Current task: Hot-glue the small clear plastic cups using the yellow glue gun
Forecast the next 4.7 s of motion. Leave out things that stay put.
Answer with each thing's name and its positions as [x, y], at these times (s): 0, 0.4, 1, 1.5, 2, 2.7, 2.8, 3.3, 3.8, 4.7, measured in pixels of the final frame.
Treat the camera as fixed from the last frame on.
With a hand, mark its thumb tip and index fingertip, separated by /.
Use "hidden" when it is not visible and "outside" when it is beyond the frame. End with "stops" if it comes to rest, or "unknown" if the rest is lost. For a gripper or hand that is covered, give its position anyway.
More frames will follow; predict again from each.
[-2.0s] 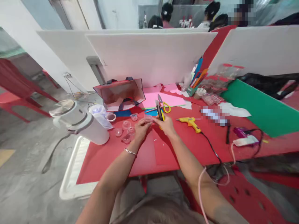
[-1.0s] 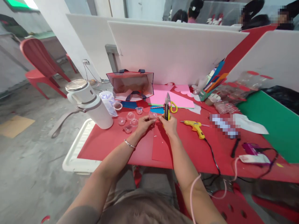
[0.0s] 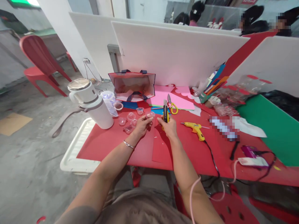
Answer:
yellow and black utility knife: [166, 114] [163, 117] [160, 117] [162, 119] [162, 121] [163, 122] [163, 123] [162, 122] [162, 123] [162, 125]
left hand: [153, 118]/[151, 118] [150, 115]/[148, 117] [149, 114]/[147, 116] [150, 115]/[148, 115] [153, 118]/[149, 109] [154, 121]/[151, 112] [153, 121]/[150, 112] [153, 121]/[149, 111] [156, 122]/[152, 114] [155, 122]/[152, 115]
right hand: [158, 117]/[162, 117] [161, 116]/[160, 115] [160, 118]/[158, 114] [159, 118]/[159, 115] [154, 120]/[159, 122] [153, 120]/[160, 126] [156, 119]/[160, 125] [157, 119]/[157, 122] [152, 121]/[160, 126] [153, 121]/[159, 127]

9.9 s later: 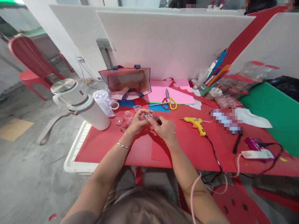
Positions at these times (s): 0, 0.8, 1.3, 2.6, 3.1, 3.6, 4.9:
small clear plastic cup with white rim: [147, 116] [143, 114] [141, 113] stops
left hand: [151, 122]/[147, 113] [146, 120]/[144, 110] [149, 117]/[141, 111] stops
right hand: [149, 119]/[157, 125] [158, 117]/[156, 115] [152, 120]/[149, 115] stops

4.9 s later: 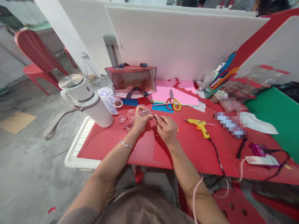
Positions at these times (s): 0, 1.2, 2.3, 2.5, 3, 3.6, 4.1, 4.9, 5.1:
yellow and black utility knife: [162, 120] [162, 120] [158, 122] [158, 123] [161, 120] [162, 118] [163, 119] [167, 118] [165, 114]
left hand: [154, 115]/[143, 110] [155, 115]/[144, 111] [153, 118]/[145, 110] [154, 117]/[144, 111] [152, 118]/[144, 110] [153, 119]/[146, 110] [152, 112]/[149, 111] [152, 113]/[148, 109] [149, 110]/[149, 105]
right hand: [159, 120]/[154, 115] [159, 120]/[155, 115] [156, 120]/[154, 115] [155, 121]/[152, 117] [158, 119]/[156, 115] [160, 118]/[157, 115] [157, 118]/[158, 117] [161, 115]/[163, 113] [162, 115]/[161, 113]

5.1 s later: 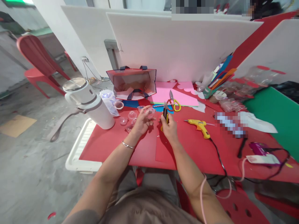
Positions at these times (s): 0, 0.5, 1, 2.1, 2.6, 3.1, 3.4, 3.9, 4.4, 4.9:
yellow and black utility knife: [166, 115] [160, 116] [168, 117] [163, 124] stops
small clear plastic cup with white rim: [149, 113] [149, 111] [159, 115] [159, 118] [163, 116] [161, 117] [160, 118] [156, 120] [161, 115] [154, 114]
left hand: [150, 112]/[150, 107] [149, 111]/[147, 105] [161, 120]/[157, 120] [158, 117]/[157, 120] [156, 114]/[154, 117] [155, 115]/[152, 118] [155, 114]/[154, 113] [154, 114]/[151, 116] unknown
right hand: [162, 116]/[162, 115] [160, 118]/[159, 111] [161, 115]/[160, 113] [155, 123]/[158, 110] [157, 120]/[161, 110] [160, 123]/[161, 114] [160, 125]/[159, 116] [156, 124]/[156, 116] [166, 113]/[162, 110] [163, 116]/[163, 111]

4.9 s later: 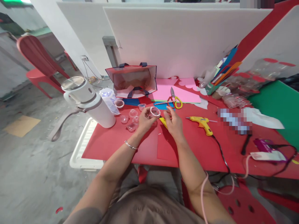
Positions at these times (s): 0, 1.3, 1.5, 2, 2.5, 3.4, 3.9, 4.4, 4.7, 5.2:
yellow and black utility knife: [163, 121] [180, 130] [172, 129] [171, 136] [177, 134] [155, 131] [167, 125] [159, 131] [157, 133] [155, 133]
small clear plastic cup with white rim: [155, 112] [152, 118] [154, 124] [156, 130] [150, 116] [141, 118] [142, 120] stops
left hand: [160, 116]/[154, 109] [148, 115]/[151, 113] [150, 125]/[152, 119] [152, 130]/[153, 124] [145, 113]/[147, 111] [135, 111]/[141, 116] unknown
right hand: [164, 113]/[164, 108] [175, 130]/[173, 129] [163, 129]/[167, 125] [159, 137]/[166, 132] [174, 137]/[174, 131] [154, 134]/[154, 126] [168, 130]/[169, 125] [161, 134]/[159, 129] [158, 135]/[158, 135] [156, 134]/[157, 136]

